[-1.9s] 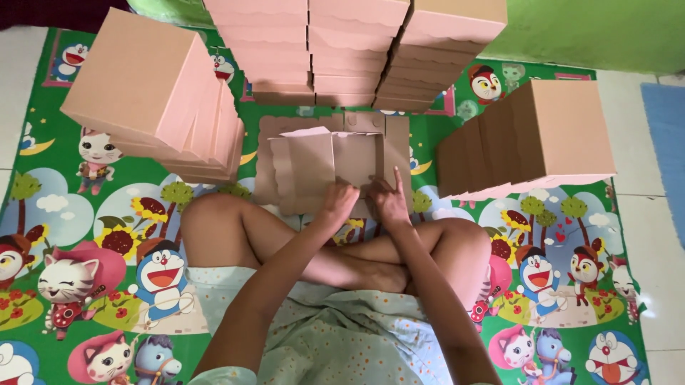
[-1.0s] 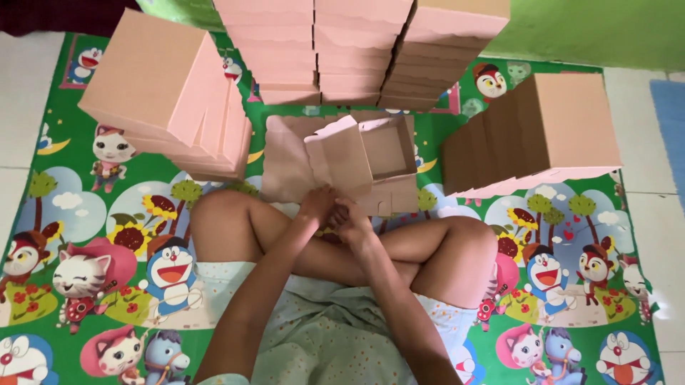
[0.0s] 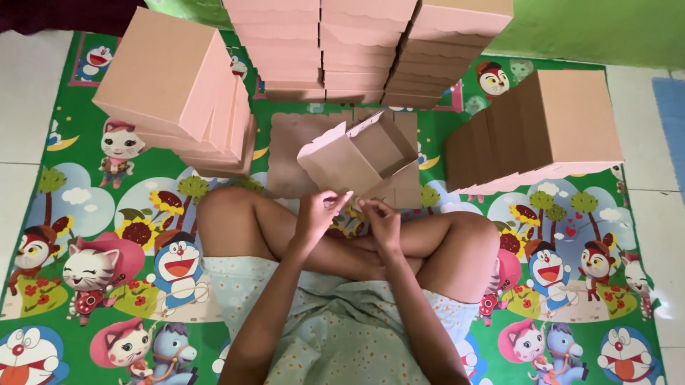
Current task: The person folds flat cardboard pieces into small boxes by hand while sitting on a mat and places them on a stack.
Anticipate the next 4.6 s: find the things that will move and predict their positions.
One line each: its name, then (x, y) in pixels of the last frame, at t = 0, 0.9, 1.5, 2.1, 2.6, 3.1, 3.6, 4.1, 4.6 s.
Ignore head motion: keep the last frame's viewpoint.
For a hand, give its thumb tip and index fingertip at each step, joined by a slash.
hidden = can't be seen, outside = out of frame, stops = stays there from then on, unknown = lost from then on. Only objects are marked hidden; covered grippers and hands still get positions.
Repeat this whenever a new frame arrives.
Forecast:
small brown cardboard box with scalloped lid: (359, 159) (346, 157) (346, 163) (346, 166) (347, 163) (346, 163) (351, 164) (368, 169) (360, 196)
left hand: (347, 196)/(341, 200) (348, 204)/(345, 198) (353, 217)/(354, 209) (350, 212)/(349, 212) (348, 212)/(348, 212) (351, 216)/(349, 210) (333, 215)/(338, 194) (344, 202)/(336, 199) (356, 204)/(349, 207)
right hand: (358, 201)/(361, 202) (355, 208)/(352, 207) (352, 210)/(359, 208) (351, 209)/(354, 210) (350, 211)/(352, 209) (350, 210)/(353, 208) (368, 202)/(369, 204) (412, 193)/(406, 195) (360, 234)/(379, 204)

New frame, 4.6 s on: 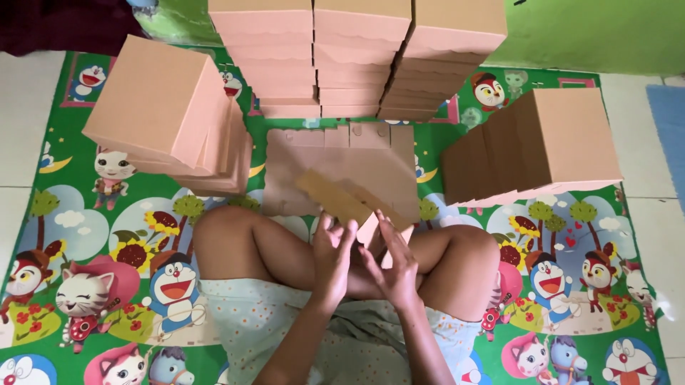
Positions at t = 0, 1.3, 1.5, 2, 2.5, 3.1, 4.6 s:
small brown cardboard box with scalloped lid: (359, 212) (354, 230) (349, 232) (361, 226) (360, 197) (354, 198) (366, 203)
left hand: (355, 221)/(348, 223) (370, 261)/(364, 248) (373, 262)/(368, 250) (389, 266)/(376, 254) (388, 242)/(374, 234) (387, 240)/(381, 235) (320, 197)/(298, 167)
right hand: (359, 250)/(378, 220) (393, 269)/(379, 254) (393, 262)/(382, 247) (373, 264)/(386, 254) (372, 247)/(392, 235) (372, 247)/(391, 240) (414, 200)/(434, 175)

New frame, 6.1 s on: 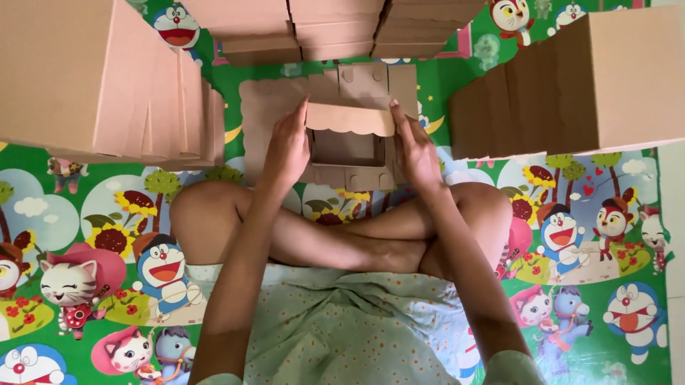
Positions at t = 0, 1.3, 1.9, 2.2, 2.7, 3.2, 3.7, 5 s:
small brown cardboard box with scalloped lid: (349, 139) (339, 125) (336, 132) (337, 137) (341, 135) (347, 138) (341, 130) (683, 55)
left hand: (302, 131)/(307, 95) (305, 157)/(301, 142) (284, 128)/(289, 115) (280, 152)/(293, 126) (321, 159)/(312, 134) (321, 145)/(317, 123) (332, 135)/(313, 129) (360, 311)/(365, 294)
right hand: (398, 131)/(393, 105) (385, 117)/(378, 78) (385, 125)/(377, 95) (377, 148)/(367, 136) (379, 162)/(369, 148) (363, 147)/(379, 121) (368, 142)/(381, 118) outside

